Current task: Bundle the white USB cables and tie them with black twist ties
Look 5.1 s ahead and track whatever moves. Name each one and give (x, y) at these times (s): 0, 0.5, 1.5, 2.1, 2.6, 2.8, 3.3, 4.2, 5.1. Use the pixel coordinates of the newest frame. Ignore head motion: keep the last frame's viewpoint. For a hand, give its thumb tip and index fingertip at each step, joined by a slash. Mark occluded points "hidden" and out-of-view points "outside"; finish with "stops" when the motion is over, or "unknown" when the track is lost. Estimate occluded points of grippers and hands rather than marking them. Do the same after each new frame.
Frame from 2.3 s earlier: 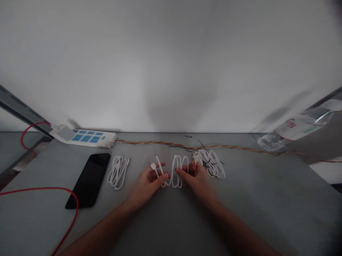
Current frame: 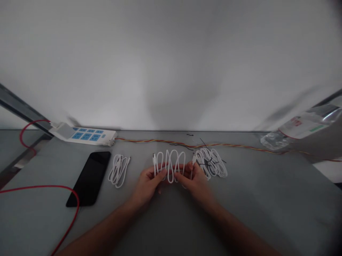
left hand: (169, 168)/(170, 164) (172, 174)/(170, 168) (167, 169)/(164, 165) (167, 169)/(165, 166) (167, 169)/(165, 166) (167, 169)/(165, 166) (167, 169)/(165, 166) (170, 180)/(178, 168) (167, 175)/(171, 161)
right hand: (175, 172)/(188, 171) (174, 172)/(187, 172) (179, 166)/(195, 168) (179, 166)/(195, 167) (180, 166)/(195, 167) (180, 165)/(196, 167) (180, 165)/(195, 167) (174, 173)/(165, 167) (179, 163)/(183, 148)

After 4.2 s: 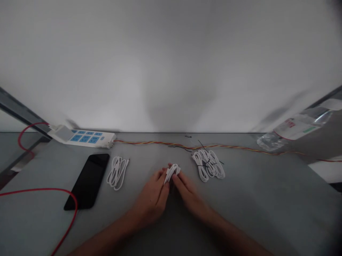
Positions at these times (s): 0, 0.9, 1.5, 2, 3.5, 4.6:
white USB cable: (172, 173) (165, 171) (169, 170) (171, 173) (173, 173) (170, 182)
black twist tie: hidden hidden (179, 163) (165, 167) (170, 176) (170, 181)
left hand: (169, 182)/(177, 170) (165, 177)/(169, 163) (162, 174)/(168, 168) unknown
right hand: (172, 175)/(164, 169) (178, 164)/(182, 150) (184, 164)/(185, 165) (169, 179)/(165, 178) (171, 177)/(171, 181) (173, 179)/(174, 187)

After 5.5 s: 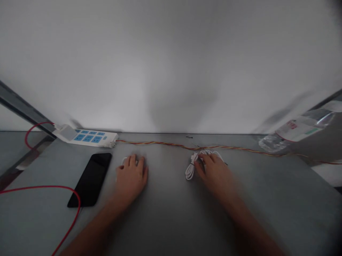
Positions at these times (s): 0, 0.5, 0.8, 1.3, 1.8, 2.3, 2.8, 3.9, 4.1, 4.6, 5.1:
white USB cable: (191, 167) (190, 160) stops
white USB cable: (122, 168) (163, 181) (163, 181) (168, 182) (171, 178) (173, 177) (182, 170) (173, 163) (172, 169) (174, 180) (174, 176)
left hand: (145, 167)/(144, 159) (157, 174)/(161, 172) (158, 178)/(164, 175) (161, 178)/(161, 177) (151, 173)/(158, 176) (159, 180)/(160, 176) (145, 167)/(145, 166) (147, 158)/(147, 161) (150, 168)/(151, 172) (158, 178)/(158, 180) (160, 173)/(159, 176)
right hand: (196, 161)/(198, 157) (176, 181)/(171, 176) (176, 183)/(173, 183) (177, 173)/(176, 173) (184, 164)/(183, 168) (190, 158)/(183, 155) (222, 154)/(212, 147) (208, 153)/(200, 154) (195, 159)/(194, 165) (185, 185)/(188, 180) (181, 174)/(191, 170)

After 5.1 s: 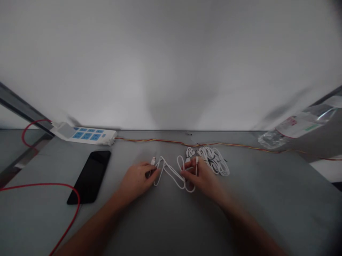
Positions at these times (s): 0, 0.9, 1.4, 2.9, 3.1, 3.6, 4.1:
white USB cable: (173, 173) (171, 168) (171, 168) (171, 163) (171, 160) stops
left hand: (160, 170)/(158, 173) (153, 166)/(152, 166) (157, 166)/(159, 168) (159, 171)/(162, 169) (160, 173)/(164, 171) stops
right hand: (181, 170)/(190, 167) (182, 172)/(190, 168) (179, 174)/(187, 169) (186, 166)/(181, 161) (184, 172)/(176, 169) (184, 175)/(178, 171) (185, 173)/(180, 170)

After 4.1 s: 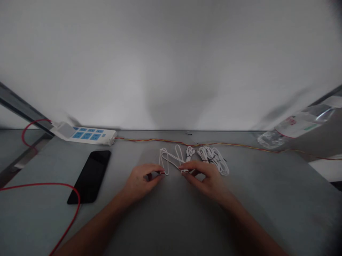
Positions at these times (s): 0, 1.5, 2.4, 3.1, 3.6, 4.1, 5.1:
white USB cable: (172, 159) (172, 159) (172, 162) (171, 173) (167, 172) (170, 165) (168, 165)
left hand: (162, 174)/(165, 171) (163, 174)/(165, 172) (151, 161)/(152, 161) (159, 172)/(151, 168) (158, 171)/(150, 168) (154, 166)/(147, 162) (164, 169)/(150, 168)
right hand: (185, 173)/(180, 169) (185, 173)/(180, 170) (190, 158)/(189, 163) (182, 171)/(188, 181) (177, 182)/(178, 178) (182, 172)/(190, 171) (170, 176)/(179, 173)

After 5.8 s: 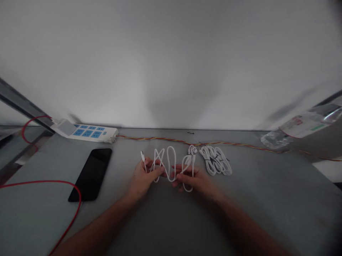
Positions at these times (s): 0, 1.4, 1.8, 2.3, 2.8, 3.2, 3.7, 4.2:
white USB cable: (169, 165) (173, 154) (172, 155) (172, 155) (172, 154) (173, 155) stops
left hand: (165, 167)/(149, 166) (160, 159)/(151, 157) (159, 159)/(159, 158) (158, 157)/(158, 159) (159, 159)/(158, 156) (161, 161)/(161, 159) (162, 161)/(161, 160) (163, 163)/(163, 160)
right hand: (175, 175)/(169, 170) (187, 159)/(190, 156) (183, 164)/(187, 164) (182, 163)/(187, 153) (184, 163)/(186, 151) (182, 165)/(182, 153) (180, 167)/(178, 157) (177, 171)/(178, 160)

